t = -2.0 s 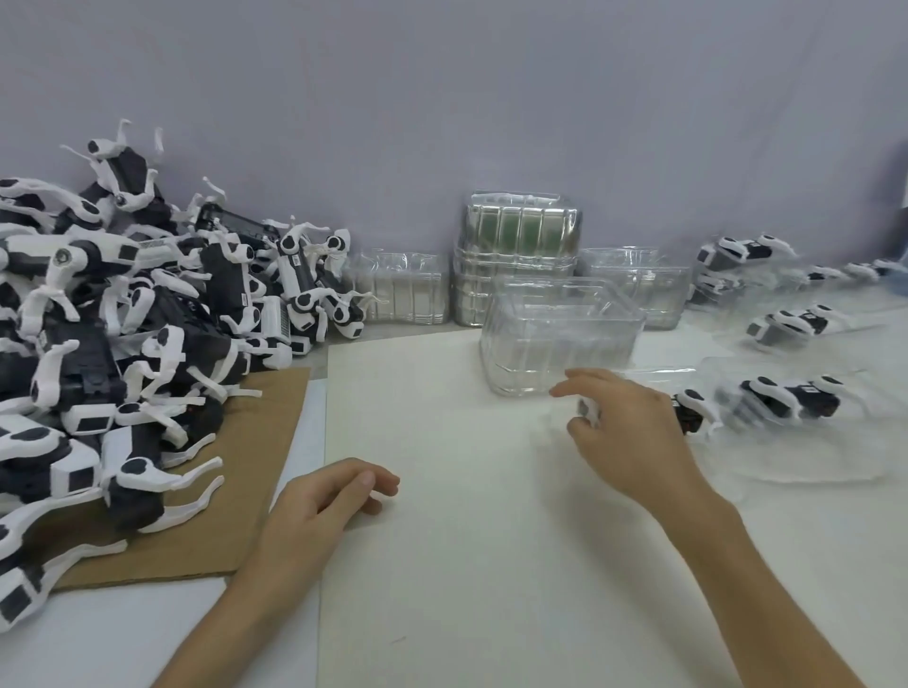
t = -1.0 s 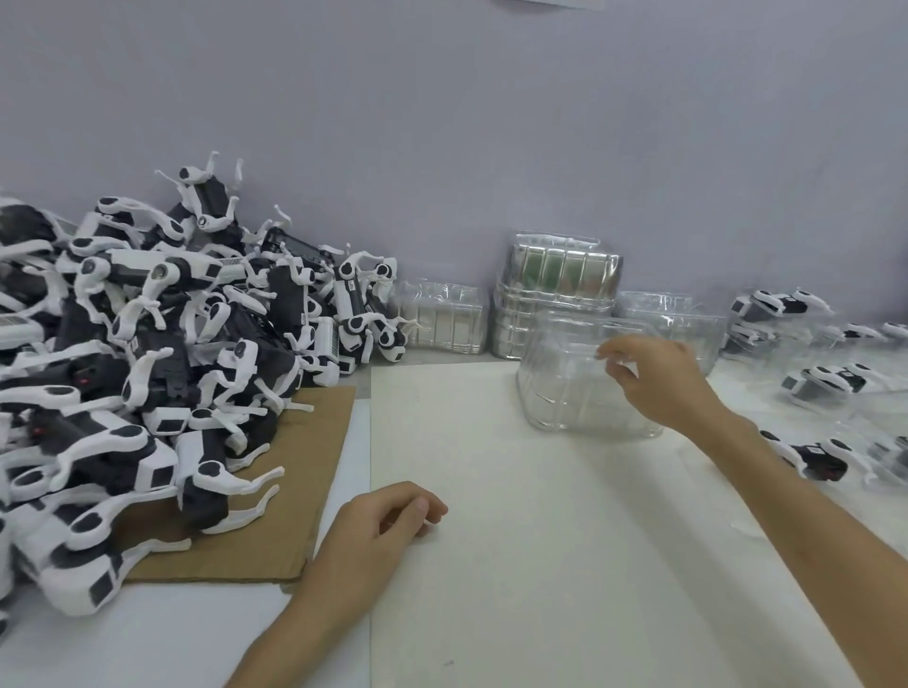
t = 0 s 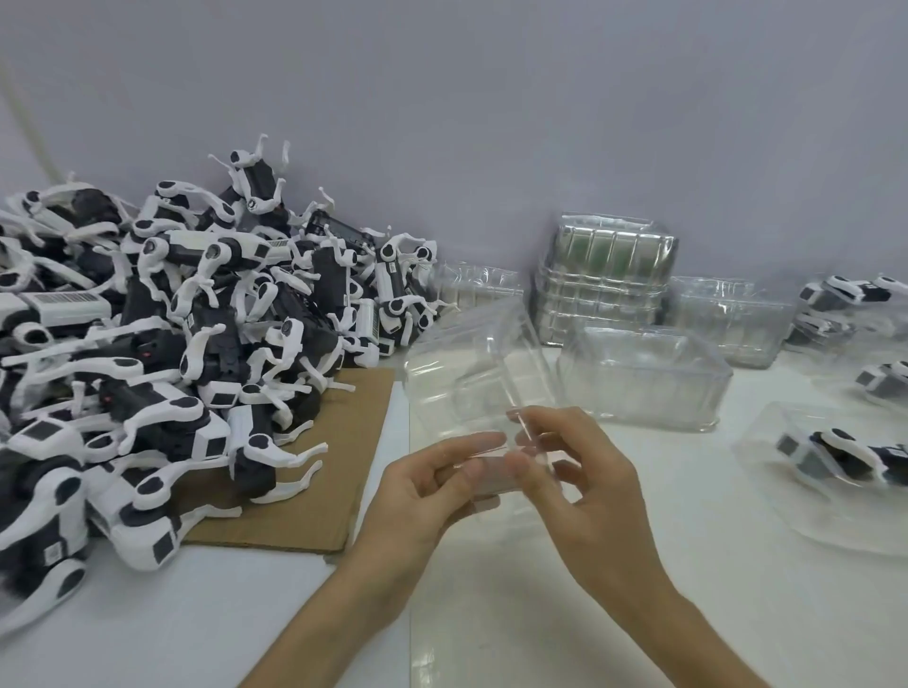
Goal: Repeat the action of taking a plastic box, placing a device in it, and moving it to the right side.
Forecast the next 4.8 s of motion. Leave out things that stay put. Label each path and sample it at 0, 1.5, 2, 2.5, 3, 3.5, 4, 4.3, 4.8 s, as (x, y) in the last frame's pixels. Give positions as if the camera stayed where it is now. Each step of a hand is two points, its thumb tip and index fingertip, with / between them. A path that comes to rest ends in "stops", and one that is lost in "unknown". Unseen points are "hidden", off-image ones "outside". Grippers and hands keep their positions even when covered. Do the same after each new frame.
black and white robot dog: (258, 454) (258, 454) (258, 454) (258, 454) (272, 455) (346, 364) (479, 489) (508, 429) (517, 434)
clear plastic tray: (475, 397) (434, 405) (457, 414) (492, 421) (527, 523) (536, 563) stops
left hand: (489, 455)/(503, 437) (398, 442)/(421, 427) (416, 458)/(444, 448) (445, 467)/(467, 467) (311, 461)/(305, 427) (269, 286)/(307, 313) (530, 385)/(529, 420) (460, 350)/(477, 383) (423, 466)/(443, 439)
right hand: (506, 451)/(510, 417) (687, 355)/(649, 332) (650, 371)/(651, 321) (580, 425)/(561, 410) (578, 442)/(557, 451) (615, 406)/(616, 373) (539, 471)/(556, 385) (573, 434)/(570, 386) (561, 442)/(567, 431)

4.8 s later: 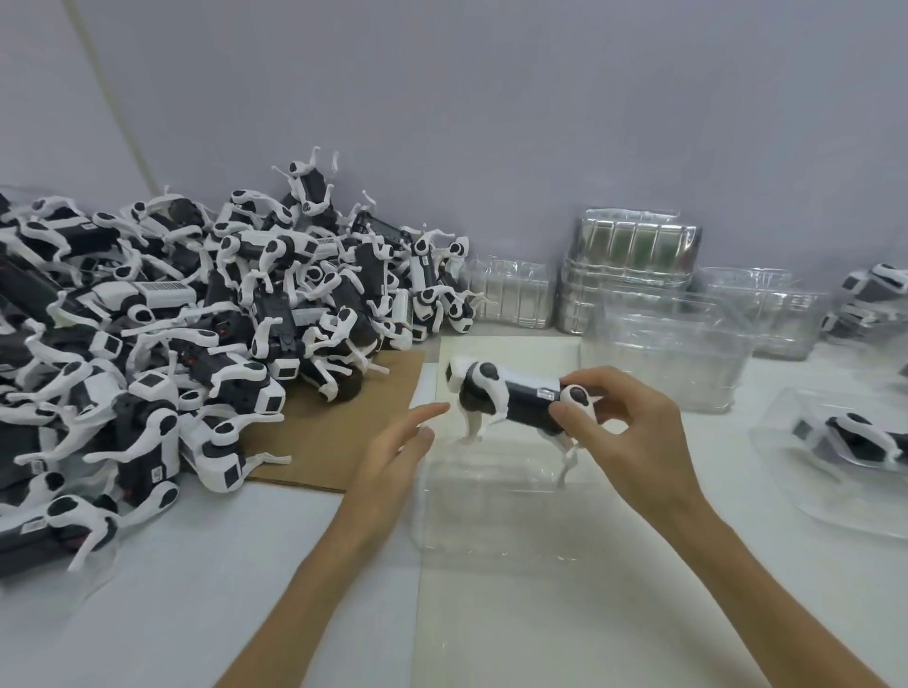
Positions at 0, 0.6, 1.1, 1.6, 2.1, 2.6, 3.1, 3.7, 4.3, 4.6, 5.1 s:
black and white robot dog: (861, 440) (861, 440) (861, 440) (861, 440) (861, 440) (861, 440) (861, 440) outside hidden hidden hidden
clear plastic tray: (840, 461) (840, 461) (840, 461) (840, 461) (840, 461) (840, 461) (840, 461) outside hidden hidden hidden
black and white robot dog: (518, 400) (510, 431) (518, 431) (498, 434) (500, 438) (519, 436) (716, 430) (849, 418) (772, 429) stops
clear plastic tray: (508, 492) (508, 492) (508, 492) (501, 480) (510, 480) (524, 476) (680, 462) (823, 447) (747, 463) stops
clear plastic tray: hidden hidden hidden hidden hidden hidden hidden hidden (672, 263) (503, 381) (503, 412)
left hand: (436, 424)/(455, 403) (426, 436)/(461, 419) (442, 443)/(467, 431) (459, 441)/(474, 415) (480, 462)/(504, 459) (431, 430)/(442, 393) (456, 441)/(467, 408) (462, 456)/(478, 417) (468, 449)/(474, 424) (415, 408)/(416, 383) (396, 395)/(386, 391)
right hand: (555, 407)/(558, 396) (542, 427)/(545, 426) (545, 433)/(547, 425) (555, 416)/(542, 378) (563, 431)/(557, 393) (446, 455)/(444, 373) (597, 444)/(583, 392) (731, 423)/(712, 359) (657, 318)/(643, 293) (542, 437)/(515, 417) (522, 461)/(491, 438)

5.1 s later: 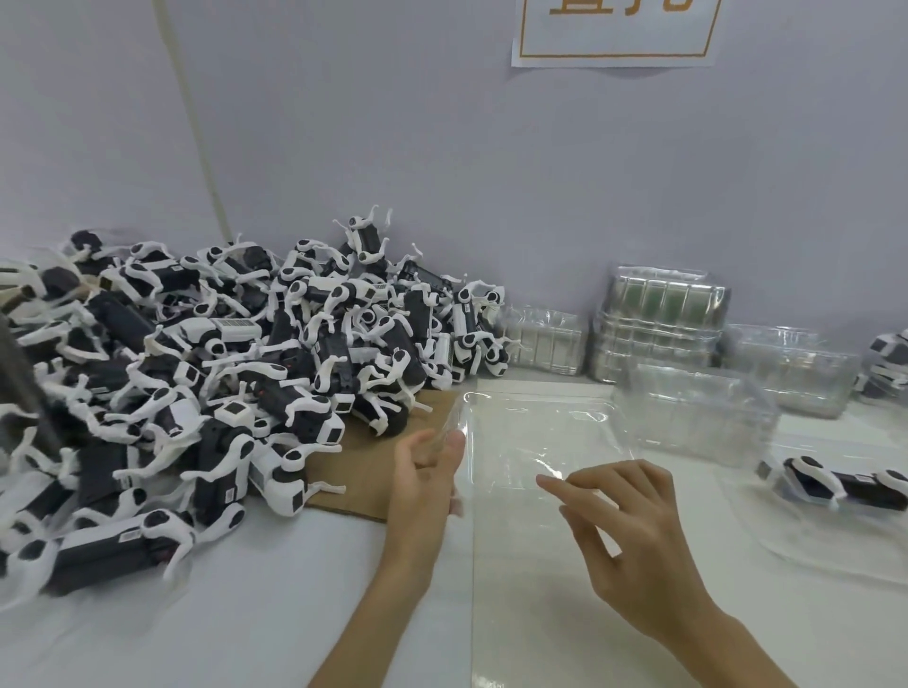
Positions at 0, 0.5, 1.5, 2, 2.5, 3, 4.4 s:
black and white robot dog: (294, 410) (294, 410) (294, 410) (314, 399) (353, 216) (522, 377) (581, 451)
clear plastic tray: (543, 454) (542, 506) (550, 498) stops
left hand: (457, 432)/(442, 428) (353, 422)/(280, 412) (297, 406)/(306, 423) (309, 373)/(290, 400) (331, 194)/(352, 220) (480, 364)/(498, 386) (505, 498)/(499, 444)
right hand: (573, 500)/(543, 476) (578, 517)/(550, 500) (576, 519)/(550, 502) (573, 522)/(547, 502) (582, 516)/(558, 498) (594, 480)/(635, 397) (630, 454)/(631, 438)

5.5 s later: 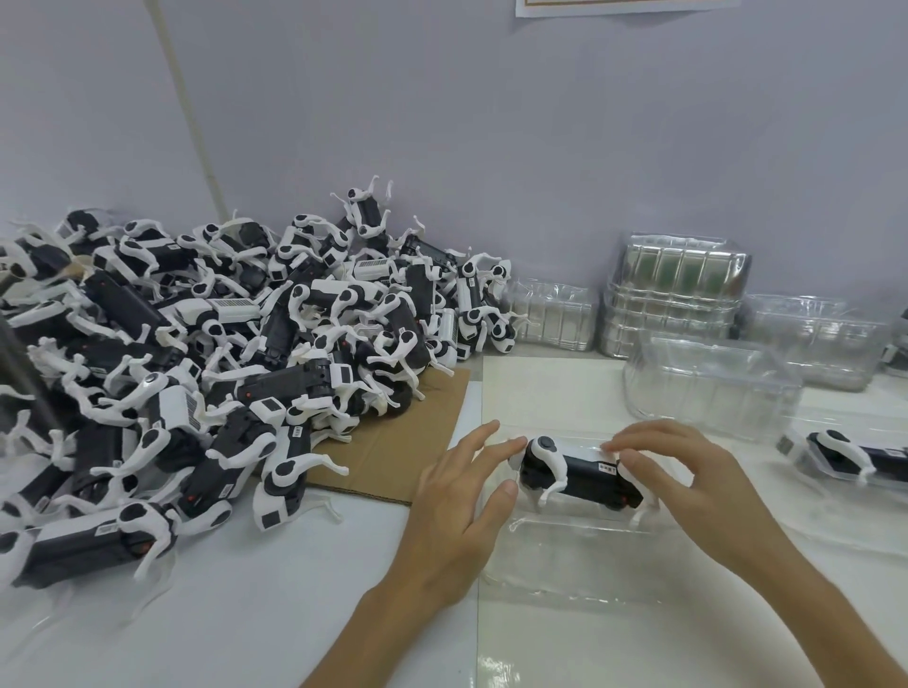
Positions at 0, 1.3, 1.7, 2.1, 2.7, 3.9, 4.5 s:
black and white robot dog: (582, 477) (534, 459) (549, 428) (547, 432) (551, 440) (692, 440) (872, 463)
clear plastic tray: (575, 525) (540, 493) (550, 435) (551, 441) (554, 451) (690, 461) (862, 492)
left hand: (511, 478)/(530, 440) (470, 459)/(464, 454) (527, 476)/(467, 386) (521, 485)/(467, 400) (498, 457)/(457, 405) (480, 457)/(495, 434) (489, 469)/(502, 442)
right hand: (621, 456)/(603, 453) (612, 445)/(589, 443) (598, 446)/(616, 384) (603, 457)/(609, 404) (607, 449)/(610, 421) (599, 458)/(579, 420) (765, 486)/(732, 450)

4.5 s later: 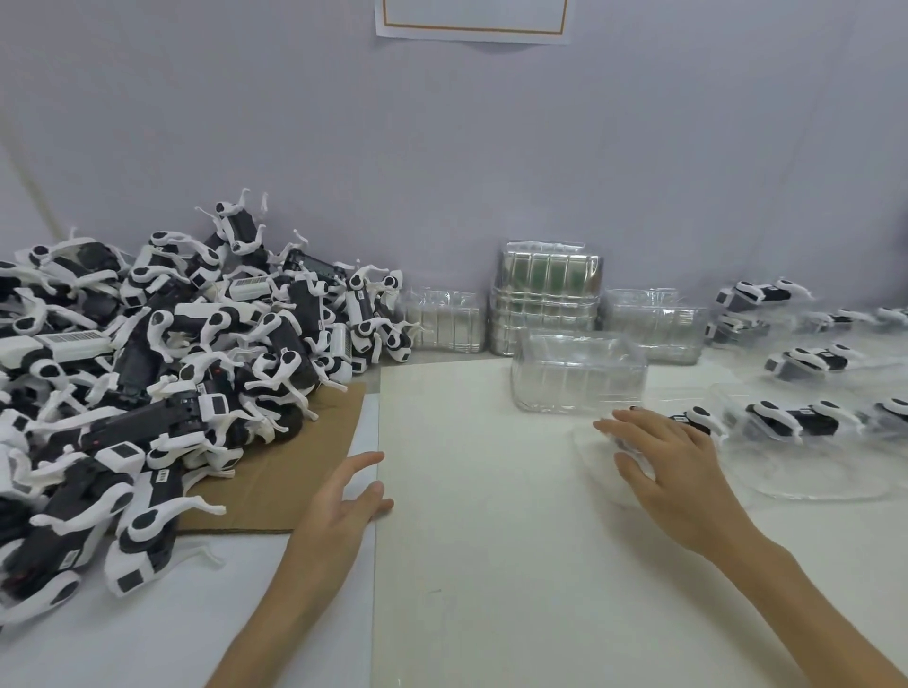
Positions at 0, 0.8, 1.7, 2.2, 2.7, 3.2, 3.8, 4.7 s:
stack of clear plastic trays: (579, 372) (579, 372) (397, 426) (414, 433) (388, 433) (405, 429) (447, 417) (513, 419)
clear plastic tray: hidden hidden hidden hidden hidden hidden (369, 420) (333, 432)
left hand: (379, 481)/(389, 452) (379, 481)/(391, 457) (377, 459)/(390, 449) (397, 475)/(408, 451) (394, 489)/(377, 487) (375, 456)/(392, 448) (341, 448)/(359, 440) (271, 450)/(280, 454)
right hand: (619, 455)/(592, 428) (586, 401)/(583, 361) (417, 446)/(422, 436) (402, 472)/(430, 441) (392, 484)/(419, 445) (411, 467)/(435, 432) (451, 436)/(467, 402) (497, 440)/(482, 435)

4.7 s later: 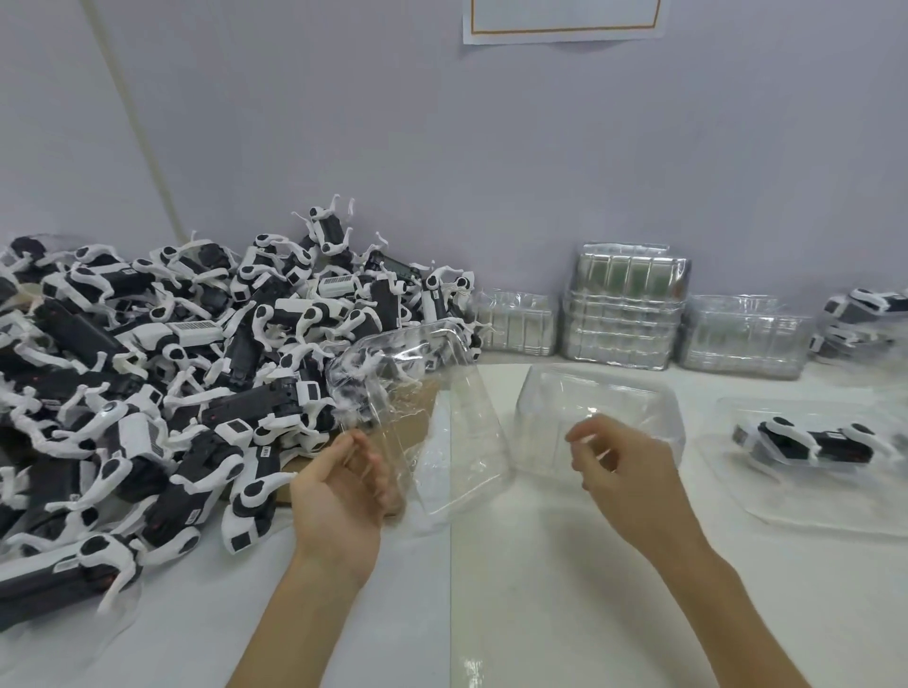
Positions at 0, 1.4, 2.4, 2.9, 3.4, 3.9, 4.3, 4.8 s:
stack of clear plastic trays: (599, 423) (625, 375) stops
clear plastic tray: (421, 423) (536, 503) (547, 509) (547, 509) (547, 509) (547, 509) (547, 509) (504, 492)
black and white robot dog: (255, 406) (252, 405) (626, 397) (661, 403) (574, 409) (548, 471) (545, 492) (501, 456)
left hand: (364, 435)/(372, 439) (279, 395)/(286, 393) (557, 399)/(573, 440) (488, 472)/(490, 434) (463, 470)/(481, 430) (457, 474)/(493, 430) (451, 486)/(501, 455) (435, 458)/(425, 437)
right hand: (576, 444)/(563, 438) (602, 438)/(598, 433) (584, 416)/(626, 356) (664, 396)/(637, 388) (574, 434)/(584, 390) (553, 483)/(533, 447) (547, 496)/(529, 463) (579, 433)/(573, 428)

